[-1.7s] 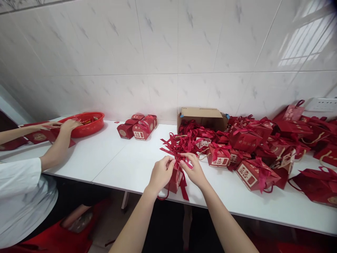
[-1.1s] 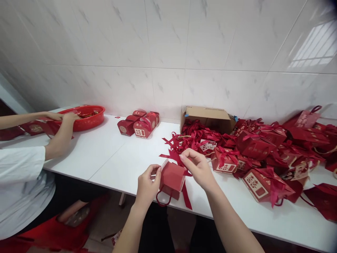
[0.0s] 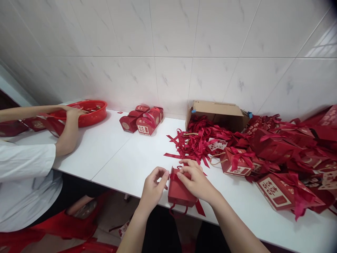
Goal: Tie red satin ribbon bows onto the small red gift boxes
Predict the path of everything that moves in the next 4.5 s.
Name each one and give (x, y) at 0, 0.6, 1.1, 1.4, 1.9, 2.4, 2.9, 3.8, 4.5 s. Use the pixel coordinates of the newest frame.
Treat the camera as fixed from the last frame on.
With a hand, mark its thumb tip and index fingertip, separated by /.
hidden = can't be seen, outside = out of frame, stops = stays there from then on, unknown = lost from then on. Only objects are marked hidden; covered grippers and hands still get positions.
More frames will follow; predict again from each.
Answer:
red satin bow ribbon: (176, 174) (181, 176) (182, 175) (182, 174) (183, 174) (186, 177) (186, 179) (187, 163) (183, 164)
left hand: (168, 171)/(168, 177) (142, 181)/(140, 183) unknown
right hand: (178, 173)/(179, 181) (207, 190)/(201, 197) (204, 174)/(196, 177) (213, 168)/(208, 171) (220, 174)/(219, 179) (225, 163)/(222, 162) (212, 152)/(209, 155) (190, 170)/(186, 163) (196, 170)/(188, 167)

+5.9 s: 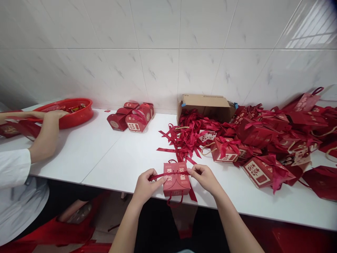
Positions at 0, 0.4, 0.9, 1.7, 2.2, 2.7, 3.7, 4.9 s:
small red gift box with cord handles: (176, 179) (177, 180) (178, 180) (174, 181) (173, 181) (173, 181) (173, 180) (171, 184)
red satin bow ribbon: (175, 174) (177, 173) (180, 168) (173, 167) (173, 168) (174, 168) (175, 168) (173, 175)
left hand: (165, 177)/(153, 182) (166, 175)/(161, 173) (174, 168)/(170, 157) (167, 174)/(161, 184) (174, 168)/(174, 160) (171, 172)/(170, 175) (171, 172)/(173, 172) (170, 174)/(168, 175)
right hand: (187, 169)/(194, 177) (193, 171)/(193, 176) (186, 173)/(181, 164) (177, 167)/(173, 165) (175, 169)/(174, 174) (177, 170)/(174, 167) (178, 171)/(174, 173) (178, 170)/(174, 171)

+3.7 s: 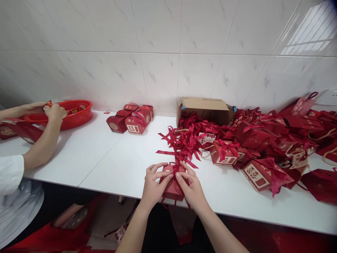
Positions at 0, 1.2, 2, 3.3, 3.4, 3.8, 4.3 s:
red satin bow ribbon: (175, 171) (173, 178) (171, 179) (171, 180) (171, 181) (171, 180) (173, 175)
left hand: (171, 175)/(173, 175) (170, 177)/(168, 179) (167, 174)/(167, 175) (169, 181)/(170, 184) (168, 177)/(170, 181) (165, 176)/(168, 180) (173, 173)/(167, 179)
right hand: (178, 174)/(174, 176) (179, 174)/(175, 174) (179, 180)/(166, 185) (178, 180)/(169, 188) (179, 179)/(169, 188) (180, 177)/(170, 184) (177, 170)/(179, 166)

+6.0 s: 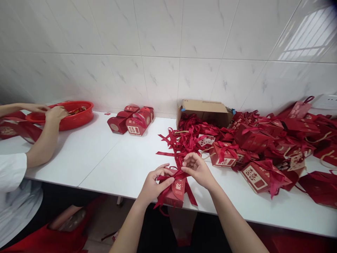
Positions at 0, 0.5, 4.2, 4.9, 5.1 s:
small red gift box with cord handles: (173, 190) (174, 194) (328, 183) outside outside
red satin bow ribbon: (177, 176) (178, 179) outside outside outside
dark red gift box with bow: (252, 139) (252, 139) (252, 139) (257, 134) (302, 131)
left hand: (173, 179)/(164, 184) (174, 180)/(163, 186) (157, 180)/(155, 175) stops
right hand: (182, 169)/(186, 161) (185, 176)/(188, 171) (293, 143)/(322, 141) (247, 135)/(261, 126) (287, 140)/(315, 132)

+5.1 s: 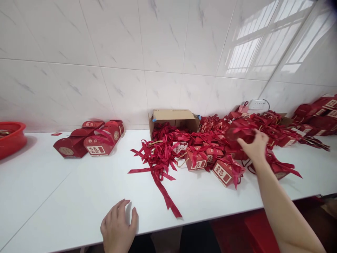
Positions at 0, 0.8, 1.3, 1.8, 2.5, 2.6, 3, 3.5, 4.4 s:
dark red gift box with bow: (242, 134) (273, 171) stops
red gift box with cream label and bow: (227, 172) (230, 173) (255, 166) stops
red gift box with cream label and gold handles: (196, 159) (196, 159) (196, 159) (196, 159) (176, 175) (178, 173) (185, 160) (238, 174) (246, 177)
red gift box with cream label and bow: (213, 157) (213, 157) (213, 157) (213, 157) (213, 157) (213, 157) (213, 157) (213, 157) (220, 152)
bunch of loose red satin ribbons: (158, 157) (158, 157) (158, 157) (158, 157) (151, 170) (148, 170) (153, 170) (142, 168) (143, 166)
single red satin ribbon: hidden (211, 168) (216, 170) (201, 180) (151, 198) (144, 198) (171, 204) (132, 193) (134, 192)
left hand: (132, 210)/(130, 203) (132, 210)/(129, 203) (133, 209)/(129, 203) (146, 210)/(144, 197) (124, 205)/(132, 198) (117, 203)/(123, 197) (163, 209)/(165, 188) (130, 190)/(126, 182) (129, 191)/(124, 182)
right hand: (238, 138)/(253, 130) (231, 180)/(242, 169) (222, 169)/(226, 161) (186, 189)/(182, 193) (172, 182)/(178, 163) (174, 180)/(180, 162) (183, 168)/(197, 151) (226, 171)/(247, 164) (216, 151)/(223, 146)

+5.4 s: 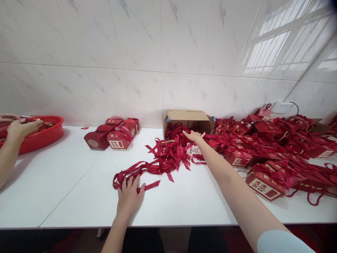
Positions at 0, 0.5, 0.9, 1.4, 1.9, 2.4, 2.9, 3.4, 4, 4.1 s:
red gift box with cream label and gold handles: (266, 184) (266, 184) (266, 184) (266, 184) (278, 179) (271, 172) stops
dark red gift box with gold emblem: (194, 138) (193, 125) (209, 141) (241, 174) (242, 169) (242, 169) (241, 166) (244, 169) stops
bunch of loose red satin ribbons: (155, 162) (154, 164) (156, 164) (156, 162) (157, 161) (156, 163) (157, 162) (157, 163) (166, 158) (170, 156)
single red satin ribbon: (147, 187) (148, 186) (148, 186) (148, 185) (148, 186) (148, 187) (148, 188) (148, 188) (169, 183) (168, 181)
left hand: (142, 184)/(139, 175) (142, 184)/(139, 176) (142, 183)/(139, 175) (143, 183)/(139, 175) (143, 183)/(139, 175) (143, 184)/(139, 175) (143, 184)/(140, 175) (143, 184)/(140, 175) (172, 177)/(167, 158) (178, 164)/(175, 150)
right hand: (184, 135)/(191, 133) (187, 132)/(191, 118) unknown

